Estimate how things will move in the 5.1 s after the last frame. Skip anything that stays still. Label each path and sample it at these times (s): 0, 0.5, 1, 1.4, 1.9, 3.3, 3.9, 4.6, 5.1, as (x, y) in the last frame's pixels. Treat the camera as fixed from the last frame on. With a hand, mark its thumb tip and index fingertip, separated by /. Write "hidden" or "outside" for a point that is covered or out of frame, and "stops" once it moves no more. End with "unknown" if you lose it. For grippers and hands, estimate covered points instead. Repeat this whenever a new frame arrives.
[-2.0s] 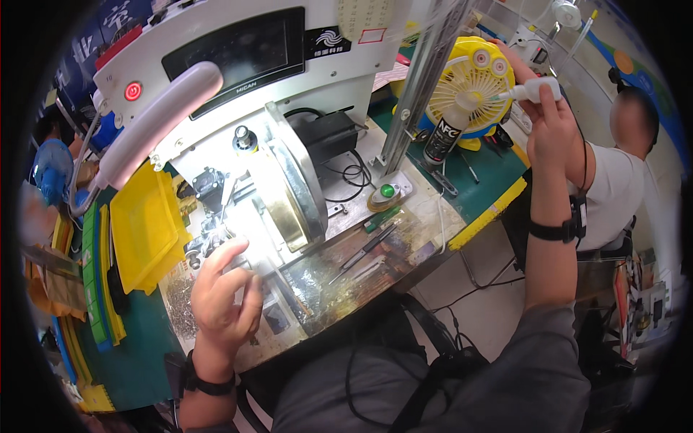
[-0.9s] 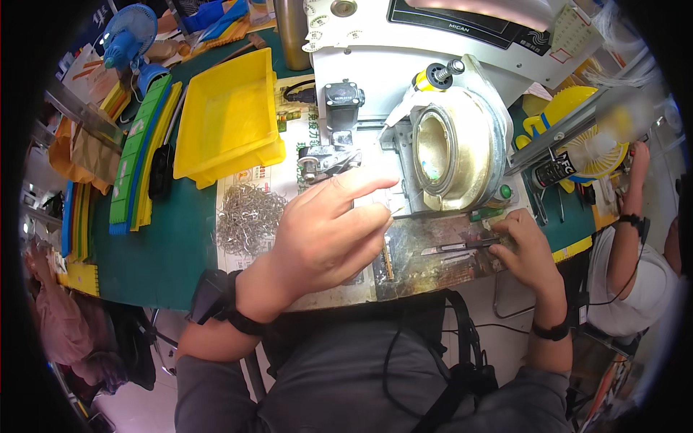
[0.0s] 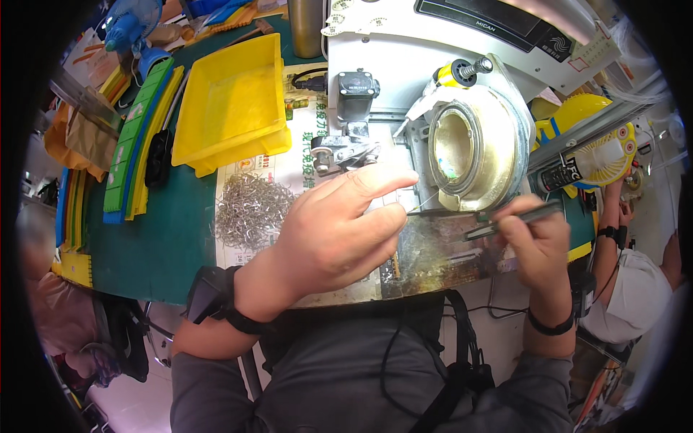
black utility knife: (514, 220) (540, 238) (522, 229) (528, 229) (499, 228) (490, 230) stops
fishing hook with clear line: (409, 211) (408, 210) (405, 210) (395, 195) (386, 199) (407, 186) (407, 189) (394, 170) (389, 167)
left hand: (386, 222)/(395, 215) (387, 223)/(394, 215) (388, 224)/(391, 218) (381, 221)/(389, 210) (375, 214)/(371, 205) (399, 196)/(399, 189) (398, 196)/(397, 189) (375, 169)/(391, 174) (377, 164)/(390, 178)
right hand: (496, 226)/(493, 224) (531, 249)/(520, 223) (523, 235)/(506, 218) (568, 244)/(539, 216) (517, 217)/(509, 208) (467, 247)/(460, 231) (450, 256)/(442, 237) stops

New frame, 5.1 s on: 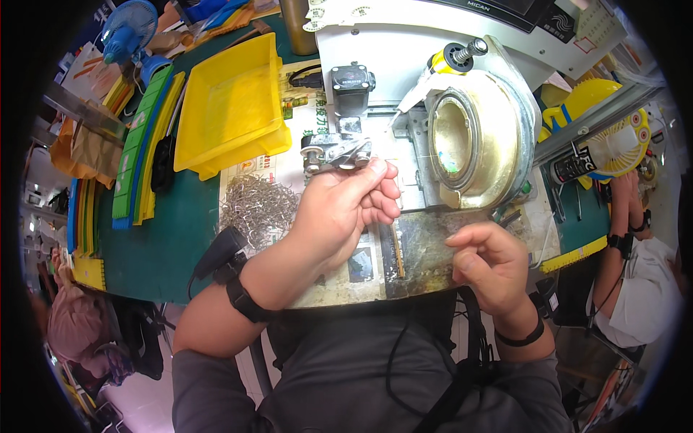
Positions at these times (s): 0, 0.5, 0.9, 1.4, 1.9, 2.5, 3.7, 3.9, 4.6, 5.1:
black utility knife: (498, 227) (498, 227) (498, 227) (498, 227) (498, 227) (498, 227) (549, 261) (537, 231) (515, 242) (483, 238)
fishing hook with clear line: (390, 162) (396, 214) (400, 199) (401, 197) (398, 204) (394, 205) (404, 211) (408, 210) stops
left hand: (377, 160)/(392, 174) (386, 193)/(390, 213) (384, 203)/(385, 217) (391, 205)/(395, 188) (382, 211)/(393, 200) (382, 211)/(387, 204) (389, 220)/(397, 208) (390, 219)/(398, 211) (397, 226)/(402, 217) (394, 225)/(401, 216)
right hand: (455, 256)/(448, 239) (408, 236)/(397, 214) (421, 193)/(406, 195) (418, 195)/(407, 206) (419, 195)/(403, 205) (505, 241)/(503, 232) (606, 302)/(554, 256) (590, 254)/(530, 215) (521, 267)/(493, 227) (561, 223)/(557, 202)

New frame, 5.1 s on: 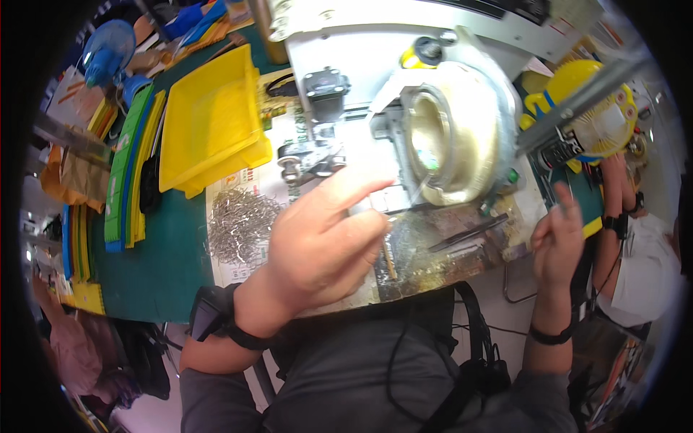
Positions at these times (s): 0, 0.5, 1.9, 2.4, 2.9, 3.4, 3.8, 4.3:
fishing hook with clear line: (390, 215) (413, 276) (480, 244) (495, 247) (445, 361) (440, 377) (418, 371) (436, 312)
left hand: (375, 228)/(380, 219) (389, 263)/(406, 261) (444, 210)/(501, 204) (471, 257)/(495, 244) (367, 282)/(366, 280) (355, 268)/(353, 265) (367, 292)/(365, 289) (421, 321)/(419, 313)
right hand: (548, 208)/(543, 187) (530, 181)/(533, 177) (501, 273)/(492, 262) (514, 257)/(515, 249) unknown

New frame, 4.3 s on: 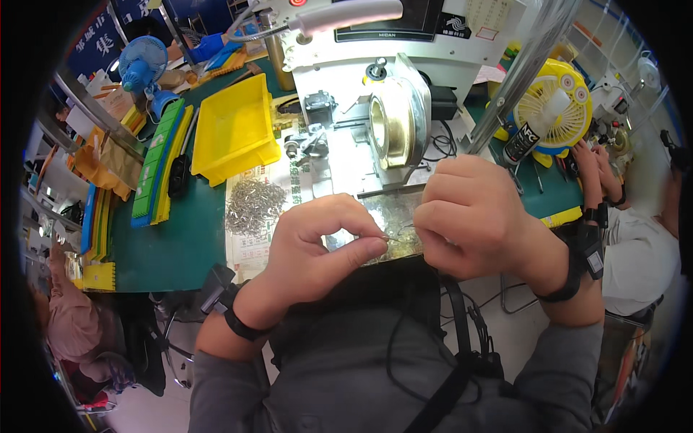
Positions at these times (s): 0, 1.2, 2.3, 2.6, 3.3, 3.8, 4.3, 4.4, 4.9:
fishing hook with clear line: (390, 238) (434, 264) (551, 226) (547, 230) hidden hidden hidden hidden hidden
left hand: (379, 247)/(376, 239) (405, 268)/(410, 239) (469, 259)/(502, 230) (470, 259)/(502, 230) (390, 305)/(409, 273) (253, 267)/(251, 252) (239, 264)/(240, 258) stops
right hand: (428, 231)/(437, 226) (464, 263)/(460, 261) (554, 225)/(552, 227) (549, 229)/(549, 232) (546, 242)/(551, 241) (495, 231)/(499, 225) (329, 266)/(315, 255) (308, 267)/(296, 252) (301, 265)/(293, 243)

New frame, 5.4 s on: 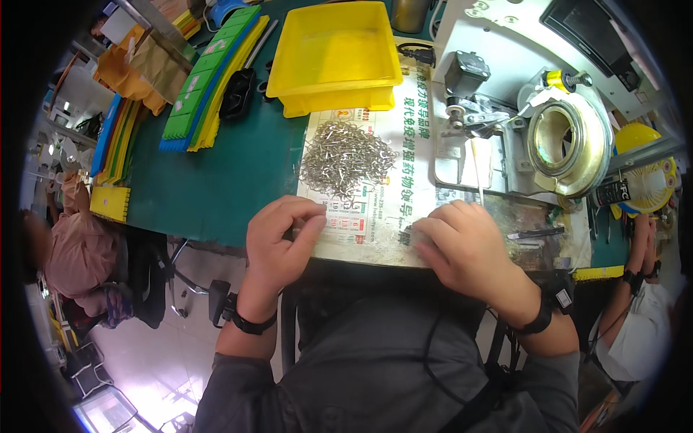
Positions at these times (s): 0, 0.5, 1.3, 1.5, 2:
small bare metal fishing hook: hidden (390, 223) (460, 188) (501, 124) (502, 117)
left hand: (315, 219)/(317, 213) (315, 227)/(318, 219) (451, 198)/(456, 190) (435, 137)/(435, 123) (425, 146)/(420, 132)
right hand: (422, 247)/(423, 231) (406, 225)/(412, 221) (470, 193)/(462, 194) (493, 138)/(484, 139) (490, 131)/(485, 122)

